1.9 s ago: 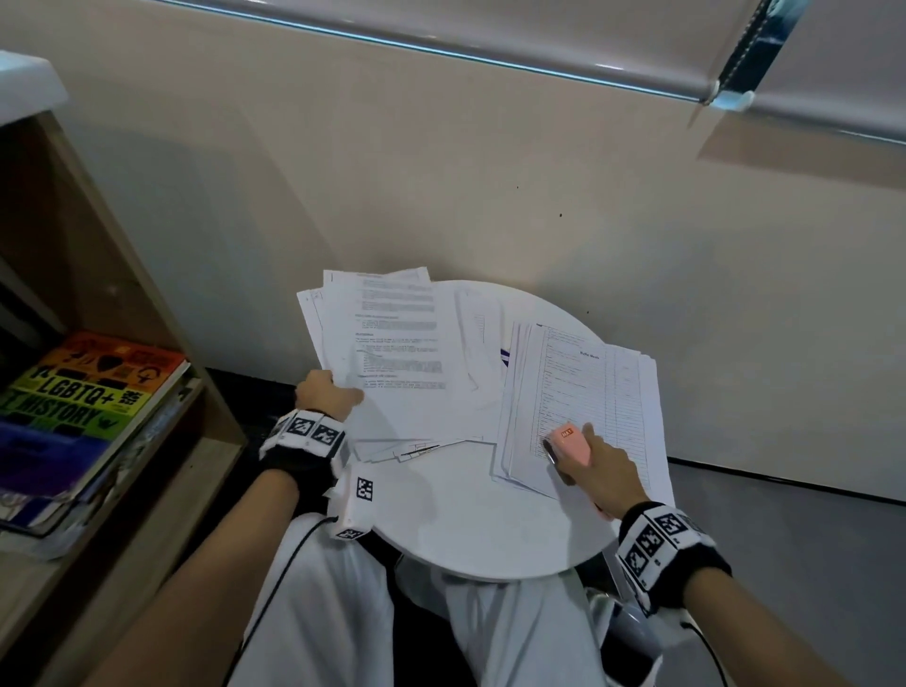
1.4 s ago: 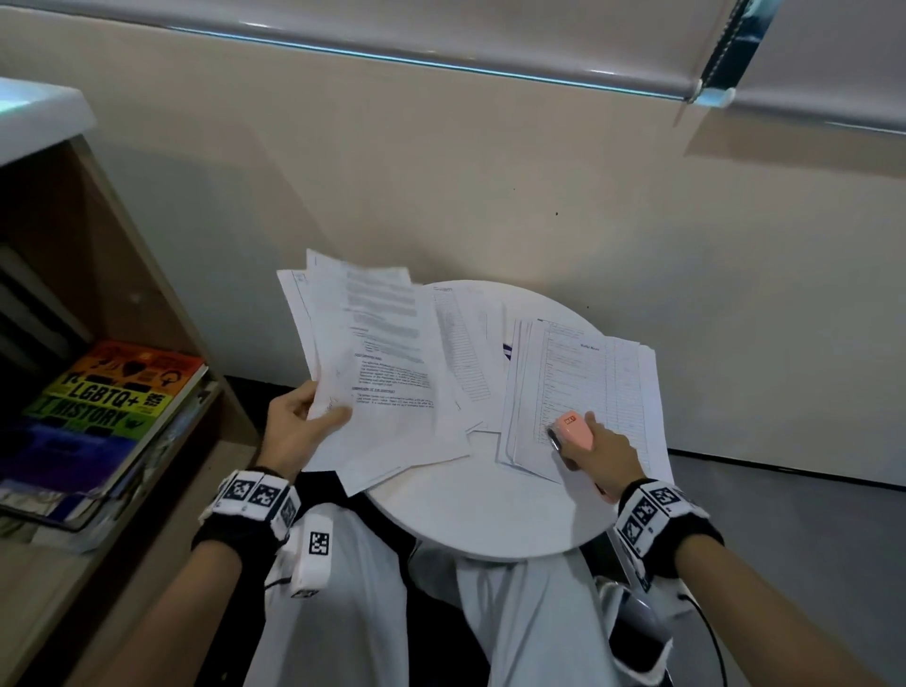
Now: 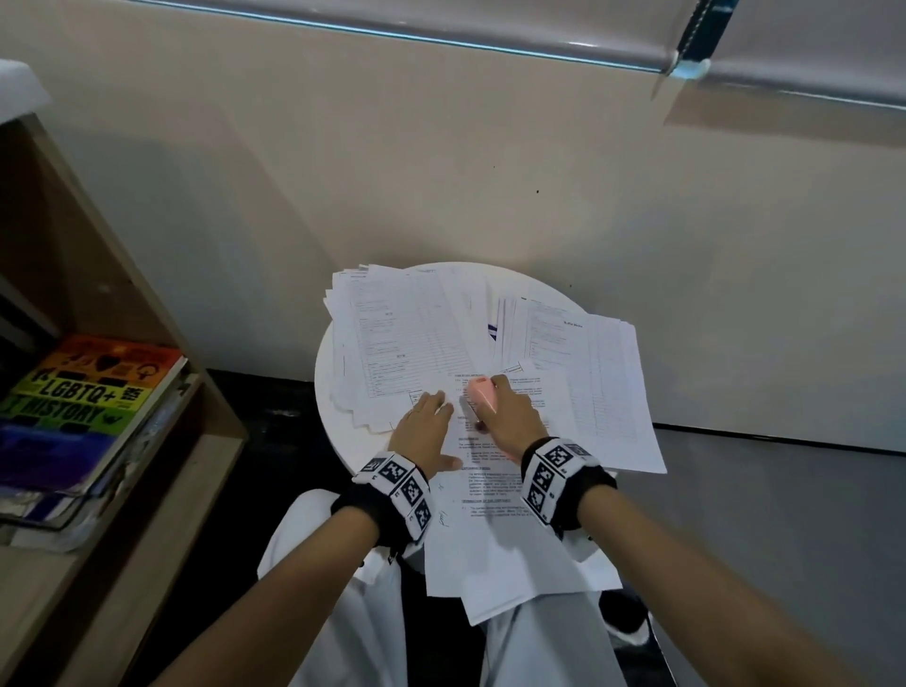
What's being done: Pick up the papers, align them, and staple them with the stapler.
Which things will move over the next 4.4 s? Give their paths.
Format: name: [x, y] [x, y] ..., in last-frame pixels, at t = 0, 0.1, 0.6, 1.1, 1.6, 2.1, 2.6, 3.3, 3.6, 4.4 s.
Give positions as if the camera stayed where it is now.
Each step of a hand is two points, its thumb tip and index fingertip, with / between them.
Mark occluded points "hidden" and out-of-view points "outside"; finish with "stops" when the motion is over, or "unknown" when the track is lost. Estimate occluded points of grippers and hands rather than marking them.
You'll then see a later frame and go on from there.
pink stapler: [481, 397] [481, 395] [472, 375] [516, 400] [461, 395] [454, 386] [455, 382] [529, 387] [543, 396] [533, 375]
left hand: [461, 457]/[448, 395] [461, 458]/[449, 397] [461, 462]/[454, 405] [460, 455]/[453, 404] [463, 461]/[451, 414] [458, 460]/[449, 421] [460, 458]/[449, 416] [466, 449]/[445, 393] [501, 450]/[491, 394] [504, 459]/[514, 399]
right hand: [474, 399]/[488, 382] [474, 397]/[488, 382] [466, 381]/[484, 372] [501, 398]/[518, 387] [450, 401]/[467, 386] [447, 391]/[465, 378] [441, 385]/[460, 375] [520, 390]/[536, 379] [534, 396]/[550, 391] [533, 380]/[548, 372]

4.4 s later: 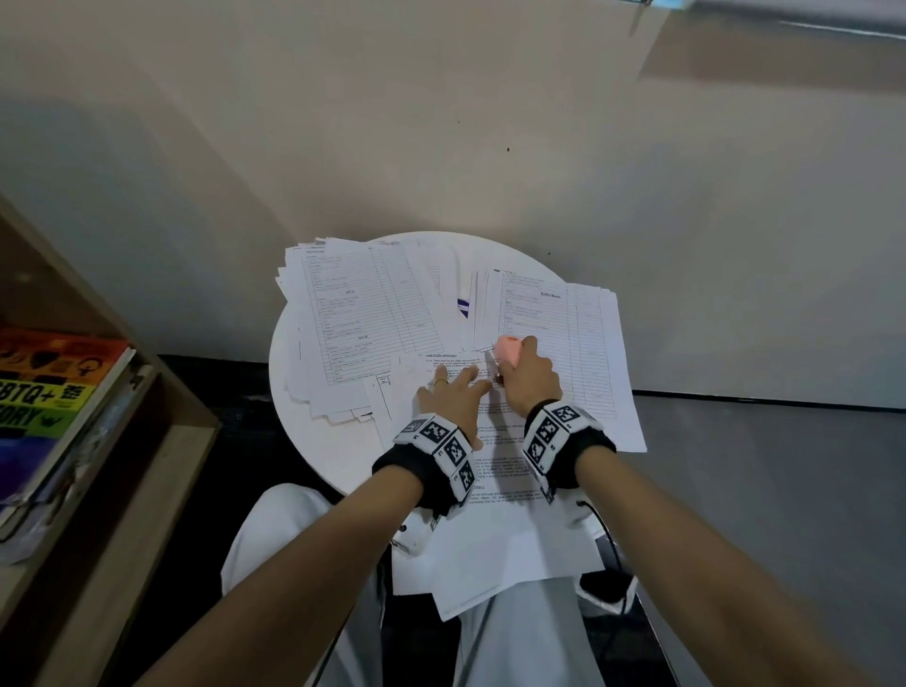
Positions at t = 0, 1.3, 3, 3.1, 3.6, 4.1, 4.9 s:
pink stapler: [507, 353] [571, 378] hidden [842, 670] [572, 424] [544, 404] [532, 418]
left hand: [477, 444]/[487, 379] [524, 370]/[523, 363] unknown
right hand: [506, 359]/[523, 349] [559, 384]/[577, 361] unknown

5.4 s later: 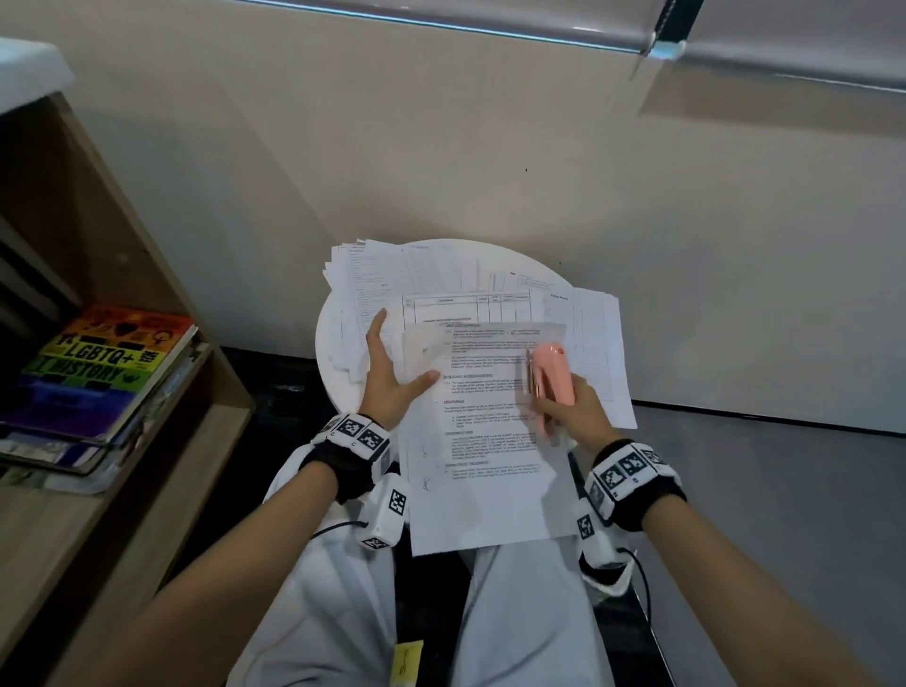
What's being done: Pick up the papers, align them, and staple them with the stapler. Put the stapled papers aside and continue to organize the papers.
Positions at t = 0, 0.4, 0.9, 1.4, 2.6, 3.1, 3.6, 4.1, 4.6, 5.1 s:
pink stapler: [553, 377] [583, 321] [585, 323] [578, 336] [506, 212] [649, 256] [620, 368] [605, 326] [527, 357] [560, 362]
set of papers with printed paragraphs: [487, 422] [501, 298] [513, 314] [508, 328] [569, 306] [500, 322] [551, 344] [552, 319] [536, 310] [536, 310]
set of papers with printed tables: [392, 280] [392, 280] [392, 280] [392, 280] [392, 280] [392, 280] [392, 280] [392, 280] [402, 307] [415, 355]
left hand: [444, 371]/[387, 311] [445, 277]/[410, 255] [457, 278]/[431, 259] [442, 288]/[446, 281] [460, 302]/[470, 301] [429, 272]/[433, 268] [453, 325]/[444, 319] [390, 351]/[344, 340] [361, 319]/[349, 319] [348, 379]/[345, 381]
right hand: [526, 406]/[541, 390] [539, 347]/[563, 305] [544, 350]/[563, 324] [543, 363]/[568, 316] [458, 176]/[451, 186] [599, 204]/[708, 162] [594, 375]/[593, 366] [587, 329]/[595, 339] [509, 366]/[524, 380] [541, 371]/[544, 369]

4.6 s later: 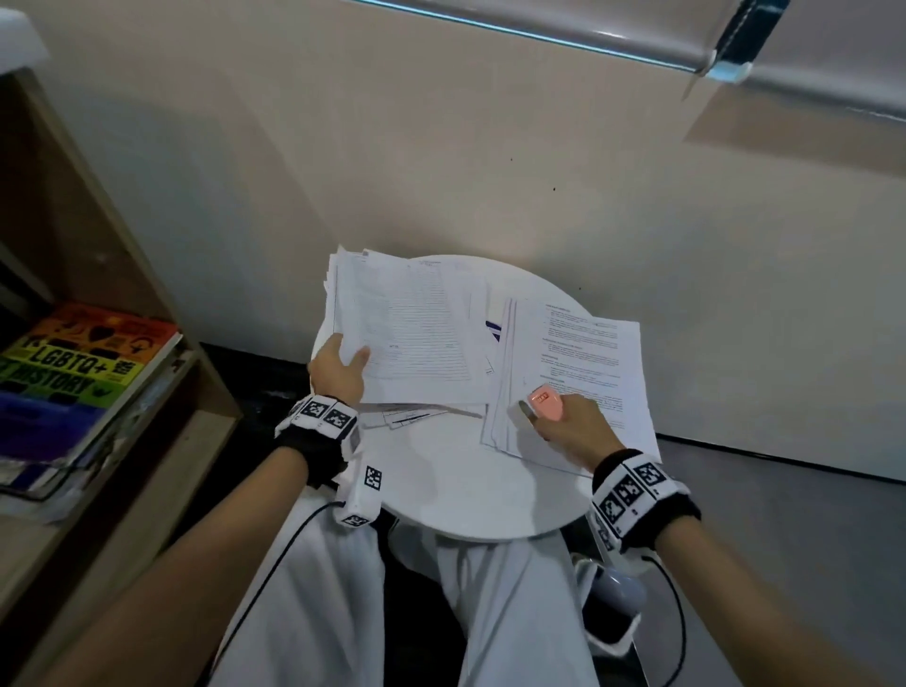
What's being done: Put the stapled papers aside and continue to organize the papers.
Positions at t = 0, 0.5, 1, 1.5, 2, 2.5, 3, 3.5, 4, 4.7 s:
pink stapler: [546, 405] [584, 415] [580, 424] [486, 343] [530, 276] [498, 379] [480, 397] [477, 399] [467, 390] [462, 377]
set of papers with printed tables: [409, 334] [402, 434] [419, 427] [414, 425] [417, 376] [476, 498] [473, 496] [474, 485] stops
left hand: [363, 348]/[350, 345] [344, 420]/[340, 422] [355, 455]/[339, 453] [358, 462]/[334, 459] [392, 381]/[387, 343] [431, 461]/[403, 463] [433, 457]/[436, 391] [431, 460]/[449, 389] stops
right hand: [526, 413]/[541, 430] [562, 424]/[566, 422] [559, 428]/[563, 426] [454, 360]/[466, 338] [492, 287]/[500, 283] [469, 376]/[479, 376] [469, 398]/[486, 395] [459, 395]/[482, 399] [454, 395]/[477, 394] [452, 383]/[473, 381]

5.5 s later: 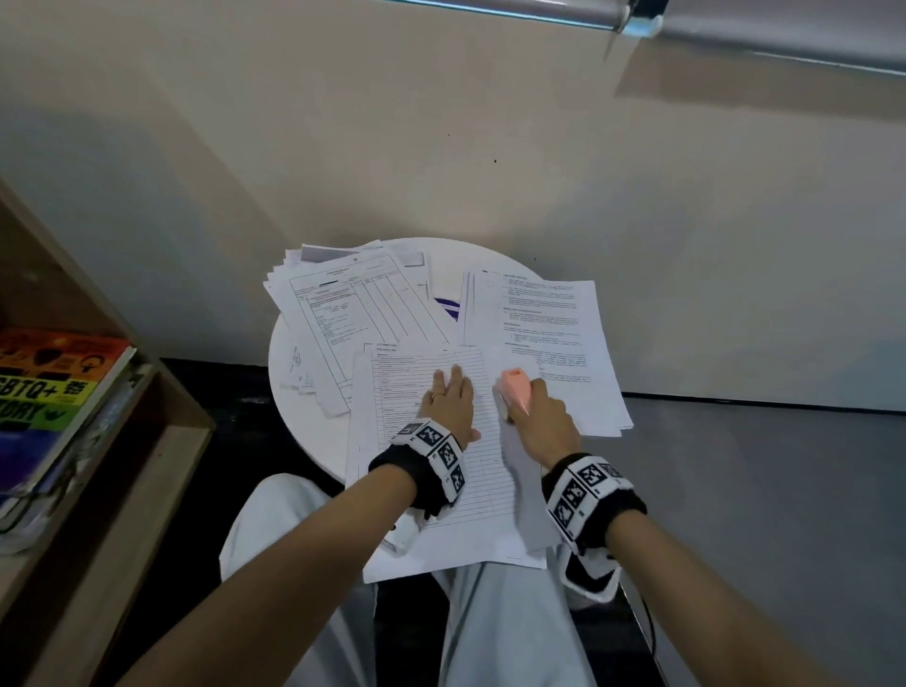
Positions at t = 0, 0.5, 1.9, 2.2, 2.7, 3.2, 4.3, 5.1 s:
pink stapler: [517, 391] [508, 380] [531, 392] [578, 423] [809, 680] outside [506, 403] [524, 412]
set of papers with printed tables: [439, 453] [439, 453] [439, 453] [439, 453] [439, 453] [439, 453] [450, 449] [460, 448]
left hand: [474, 435]/[465, 376] [473, 438]/[483, 386] [503, 388]/[504, 383] [552, 418]/[547, 412] [649, 530]/[641, 533] [604, 544]/[609, 547] [425, 445]/[359, 419] [418, 409]/[383, 372]
right hand: [507, 396]/[525, 398] [500, 384]/[522, 385] [522, 400]/[531, 403] [566, 436]/[574, 434] [786, 680]/[789, 678] outside [489, 422]/[499, 425] [502, 419]/[528, 414]

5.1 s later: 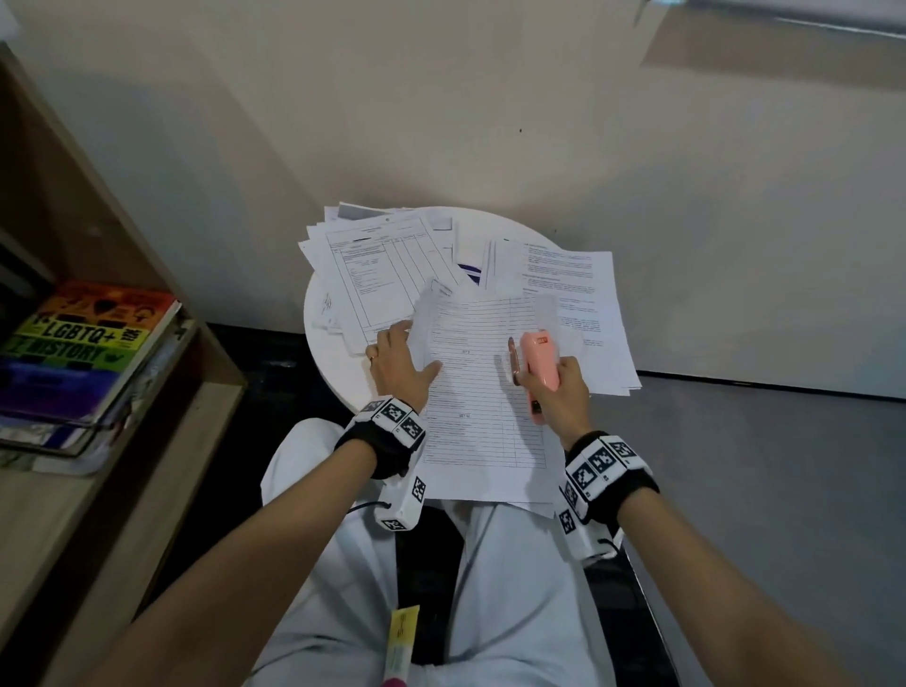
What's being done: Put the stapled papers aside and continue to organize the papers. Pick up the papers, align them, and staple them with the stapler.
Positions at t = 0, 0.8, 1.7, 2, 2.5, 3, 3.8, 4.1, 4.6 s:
pink stapler: [539, 365] [554, 366] [561, 282] [561, 254] [612, 83] [464, 103] [457, 102] [613, 220] [611, 302]
set of papers with printed tables: [478, 397] [479, 390] [472, 287] [478, 256] [473, 271] [420, 276] [505, 227] [456, 277] [560, 318]
left hand: [441, 361]/[409, 326] [441, 345]/[432, 349] [416, 257]/[394, 219] [417, 210]/[412, 205] [405, 226]/[414, 217] [388, 230]/[401, 226] [399, 208]/[399, 201] [365, 194]/[370, 188] [383, 308]/[340, 308]
right hand: [519, 371]/[543, 368] [536, 366]/[551, 365] [528, 295]/[527, 294] [531, 277]/[536, 258] [530, 49]/[611, 13] [422, 68]/[433, 79] [389, 65]/[414, 105] [568, 186]/[592, 189] [591, 307]/[595, 311]

